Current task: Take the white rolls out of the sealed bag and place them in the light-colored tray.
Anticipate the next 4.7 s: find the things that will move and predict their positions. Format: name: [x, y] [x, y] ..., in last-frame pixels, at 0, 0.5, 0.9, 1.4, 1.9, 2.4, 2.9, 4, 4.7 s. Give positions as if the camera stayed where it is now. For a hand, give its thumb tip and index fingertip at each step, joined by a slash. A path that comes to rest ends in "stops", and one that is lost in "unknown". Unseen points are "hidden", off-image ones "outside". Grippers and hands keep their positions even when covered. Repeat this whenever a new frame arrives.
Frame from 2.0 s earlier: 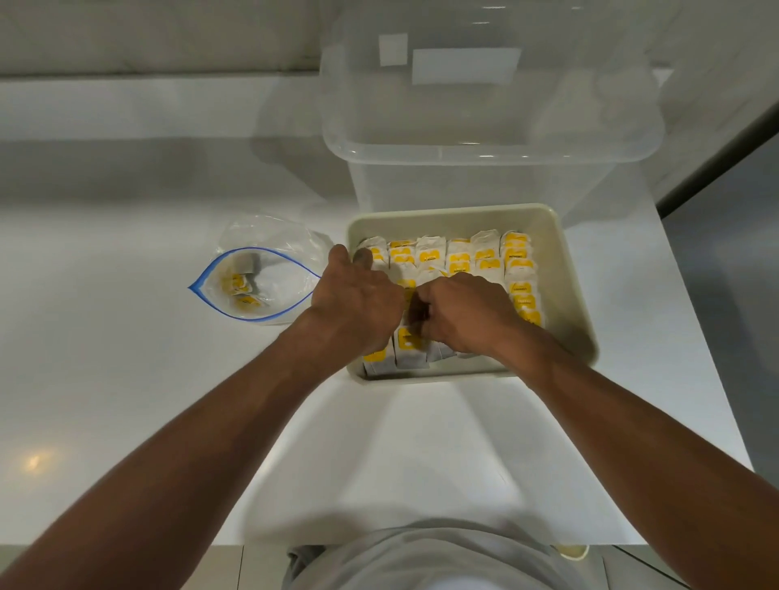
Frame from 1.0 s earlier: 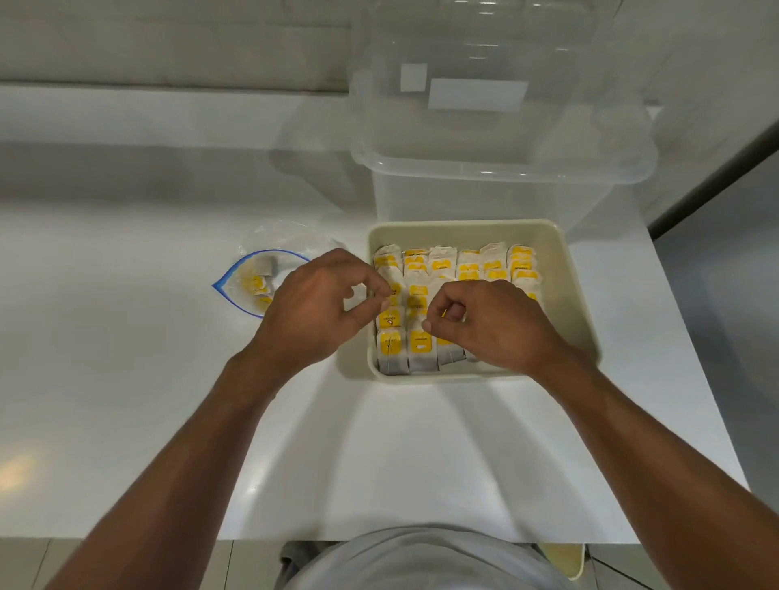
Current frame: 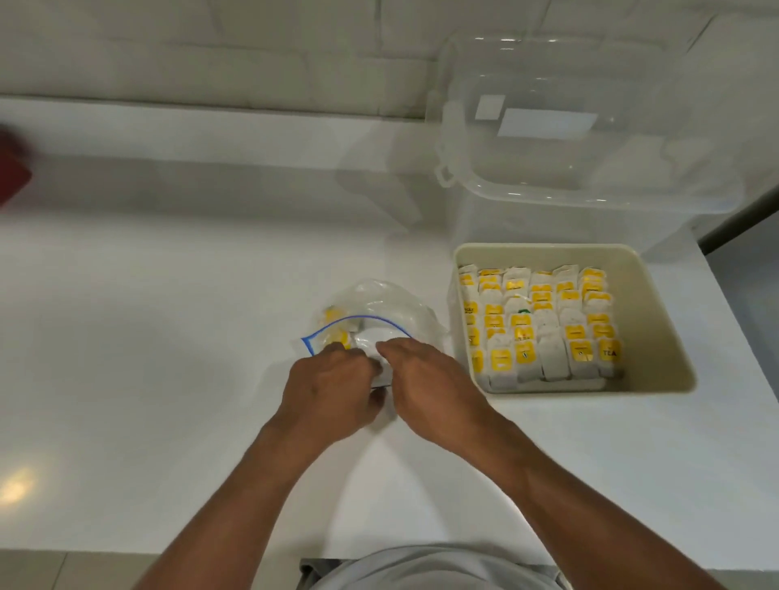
clear zip bag with blue seal: [371, 324] [384, 340] [379, 324] [374, 323] [374, 349] [383, 345] [392, 338] [381, 320] [405, 337]
white tea bag with yellow tag: hidden hidden hidden hidden [396, 352] [442, 320] [466, 339] [489, 322] [469, 311]
left hand: [386, 382]/[376, 369] [353, 344]/[365, 315] [332, 362]/[333, 363] [334, 386]/[337, 379] [336, 374]/[339, 364] [358, 359]/[352, 346] [364, 329]/[359, 327] [332, 353]/[344, 345] [393, 316]/[384, 333]
right hand: [395, 375]/[377, 351] [399, 382]/[389, 338] [358, 368]/[356, 326] [376, 349]/[373, 345] [400, 333]/[400, 336] [449, 318]/[447, 321] [463, 323]/[473, 334] [479, 331]/[478, 300] [465, 314]/[449, 292]

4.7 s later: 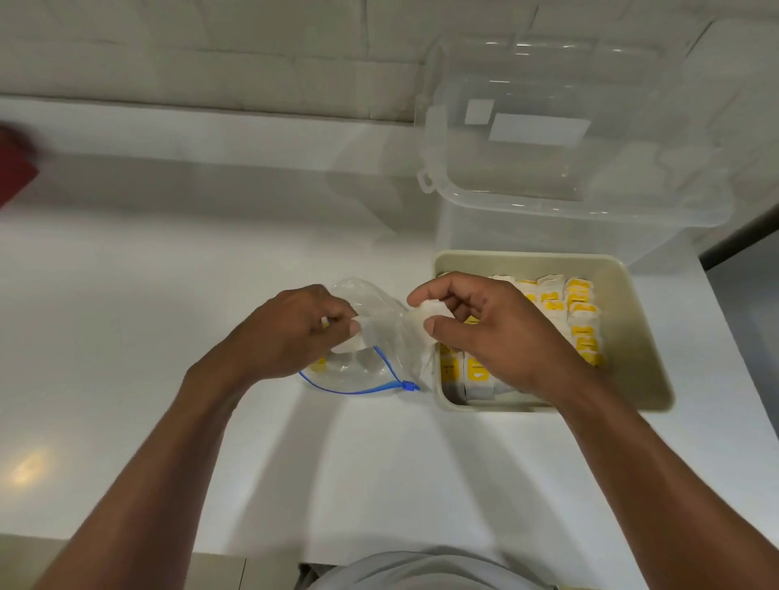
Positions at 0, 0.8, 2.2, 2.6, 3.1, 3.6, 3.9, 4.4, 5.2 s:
white tea bag with yellow tag: [428, 320] [491, 295] [562, 389] [544, 382] [542, 383] [544, 381] [560, 384] [537, 384] [540, 386]
white tea bag with yellow tag: [349, 338] [446, 305] [536, 395] [510, 379] [509, 382] [509, 384] [506, 387] [505, 382] [509, 381]
left hand: [357, 322]/[351, 339] [440, 331]/[458, 299] [532, 391]/[535, 391] [516, 363]/[513, 353] [515, 361]/[510, 346] [513, 363]/[512, 360] [508, 365]/[508, 363] [507, 354]/[505, 354] [510, 350]/[511, 350]
right hand: [426, 323]/[408, 301] [489, 299]/[490, 284] [568, 383]/[567, 380] [544, 363]/[538, 361] [543, 362]/[538, 356] [544, 353]/[546, 361] [574, 373]/[580, 378] [536, 350]/[534, 357] [545, 366]/[547, 371]

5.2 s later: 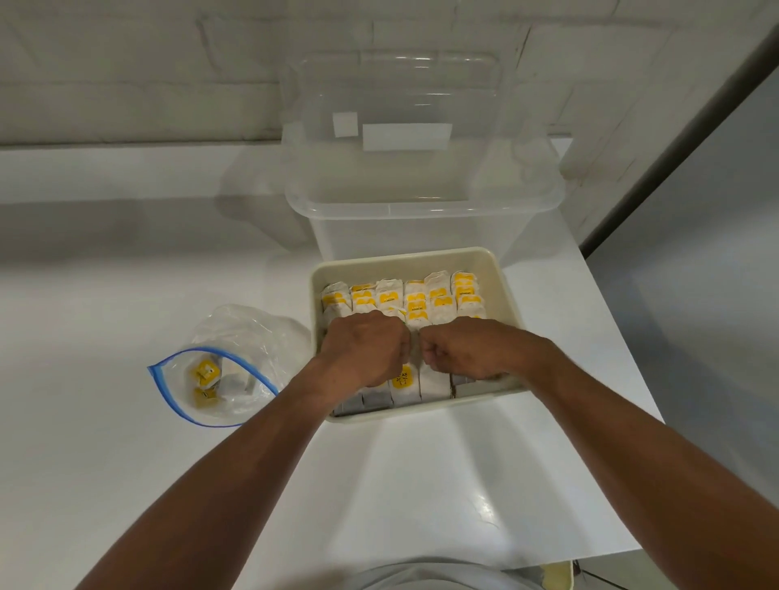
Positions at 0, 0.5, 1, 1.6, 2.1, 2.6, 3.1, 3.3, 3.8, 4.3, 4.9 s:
clear zip bag with blue seal: [231, 367] [231, 367] [231, 367] [231, 367] [222, 354] [222, 346] [228, 344] [221, 351] stops
white tea bag with yellow tag: hidden hidden hidden hidden hidden [221, 360] [236, 357] [231, 352] [221, 351] [243, 346] [256, 328]
white tea bag with yellow tag: hidden hidden hidden hidden hidden hidden hidden [196, 361] [183, 369] [187, 341] [201, 333]
left hand: [401, 352]/[404, 352] [402, 343]/[397, 341] [340, 352]/[335, 349] [208, 371]/[208, 362] [208, 376]/[205, 353] [195, 364]/[204, 324] [199, 355]/[198, 353] [214, 357]/[203, 356] [216, 359]/[204, 334] [199, 347]/[219, 331] [216, 326]/[218, 323]
right hand: [434, 362]/[434, 366] [415, 345]/[423, 343] [367, 356]/[379, 349] [229, 383]/[225, 385] [225, 378]/[238, 374] [215, 359]/[236, 353] [237, 365]/[243, 358] [232, 355]/[233, 349] [213, 346]/[229, 344] [244, 349]/[230, 339] [252, 322]/[243, 319]

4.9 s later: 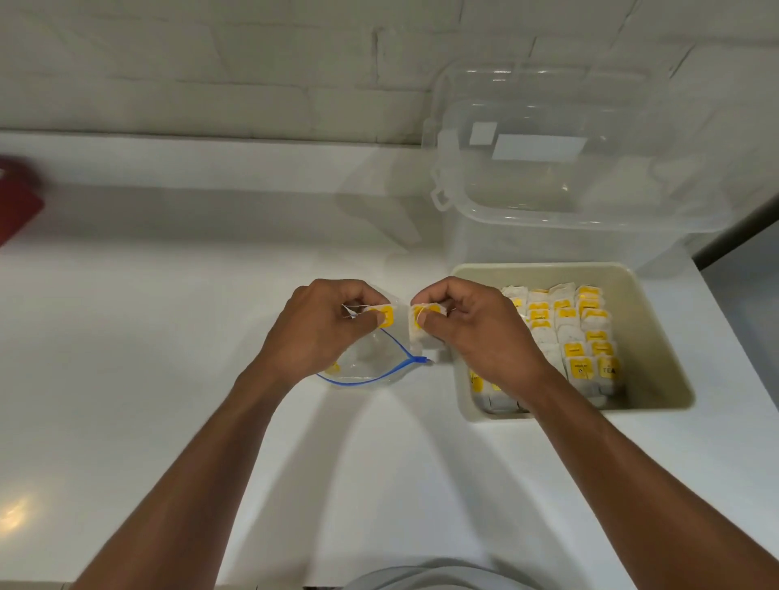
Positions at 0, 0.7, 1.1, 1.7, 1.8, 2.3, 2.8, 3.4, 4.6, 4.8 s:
white tea bag with yellow tag: [426, 320] [511, 319] [583, 323] [654, 380] [650, 381] [635, 390] [633, 389] [633, 396] hidden hidden
white tea bag with yellow tag: [380, 319] [464, 314] [536, 321] [609, 389] [610, 389] [592, 390] [588, 394] [586, 387] stops
left hand: [386, 314]/[389, 312] [465, 308]/[460, 303] [537, 315]/[538, 308] [605, 384]/[609, 375] [608, 384]/[609, 375] [595, 380]/[588, 368] [591, 383]/[577, 372] [565, 386]/[551, 364] [563, 372]/[553, 350] [564, 354]/[552, 337]
right hand: [420, 314]/[415, 310] [504, 313]/[511, 304] [570, 318]/[576, 309] [636, 369]/[639, 365] [632, 368]/[630, 365] [629, 358]/[621, 367] [634, 348]/[634, 365] [615, 356]/[611, 349] [583, 366]/[590, 343] [572, 356]/[599, 342]

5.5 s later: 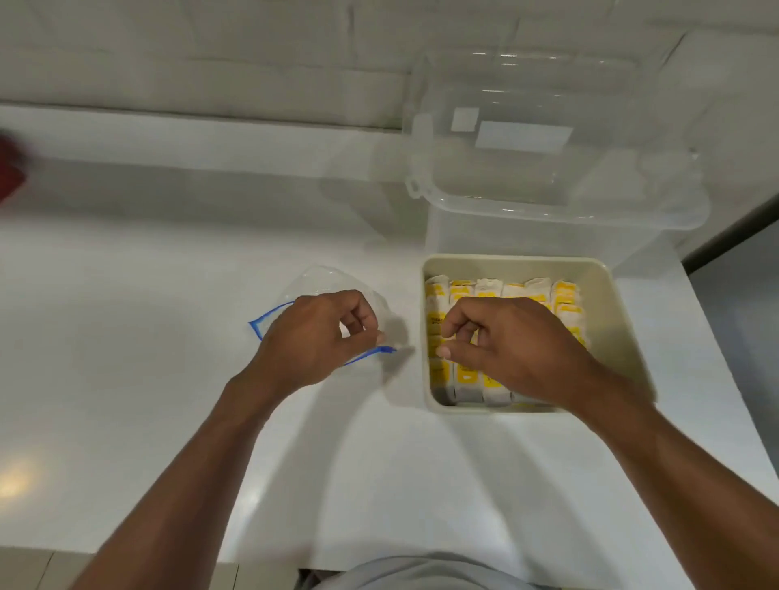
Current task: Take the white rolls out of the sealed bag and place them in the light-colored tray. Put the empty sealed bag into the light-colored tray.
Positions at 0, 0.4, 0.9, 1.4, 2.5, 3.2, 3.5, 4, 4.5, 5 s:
clear zip bag with blue seal: [323, 310] [323, 310] [313, 312] [309, 312] stops
white tea bag with yellow tag: [299, 342] [299, 342] [286, 346] [293, 333] [359, 311] [457, 320] [485, 358] [456, 387] [447, 382] [446, 379]
left hand: [381, 334]/[367, 334] [293, 309]/[311, 311] [271, 318]/[287, 312] [264, 332]/[287, 304] [363, 322]/[348, 318] [443, 333]/[437, 320] [465, 328]/[464, 317] [471, 326]/[472, 316] [458, 348]/[465, 335] [450, 337]/[449, 327]
right hand: [439, 349]/[449, 339] [339, 336]/[321, 328] [287, 332]/[305, 326] [299, 331]/[301, 332] [362, 296]/[363, 286] [460, 309]/[464, 305] [481, 346]/[483, 344] [457, 381]/[448, 377] [444, 392]/[449, 359] [446, 393]/[468, 371]

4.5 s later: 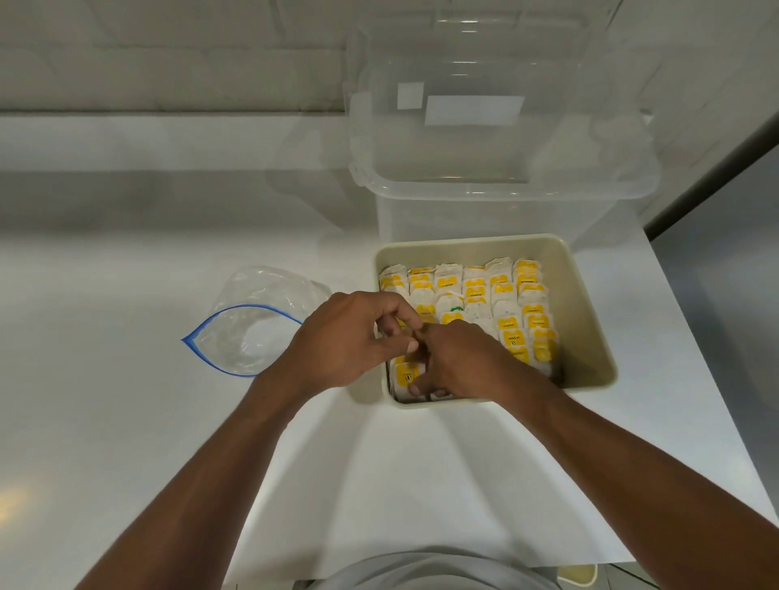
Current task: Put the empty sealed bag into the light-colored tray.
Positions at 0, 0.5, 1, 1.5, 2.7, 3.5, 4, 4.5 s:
clear zip bag with blue seal: [253, 321] [253, 321] [253, 321] [253, 321] [251, 321] [258, 307] [316, 285] [624, 372]
left hand: [414, 342]/[420, 328] [403, 333]/[401, 322] [396, 342]/[375, 298] [389, 329]/[378, 295] [230, 370]/[225, 310] [207, 250]/[202, 253] [305, 263]/[303, 235] [628, 373]/[623, 322]
right hand: [408, 386]/[413, 352] [409, 388]/[431, 362] [504, 309]/[534, 308] [581, 321]/[604, 292] [305, 303]/[293, 288] [297, 270]/[305, 259] [343, 308]/[325, 246] [605, 359]/[592, 378]

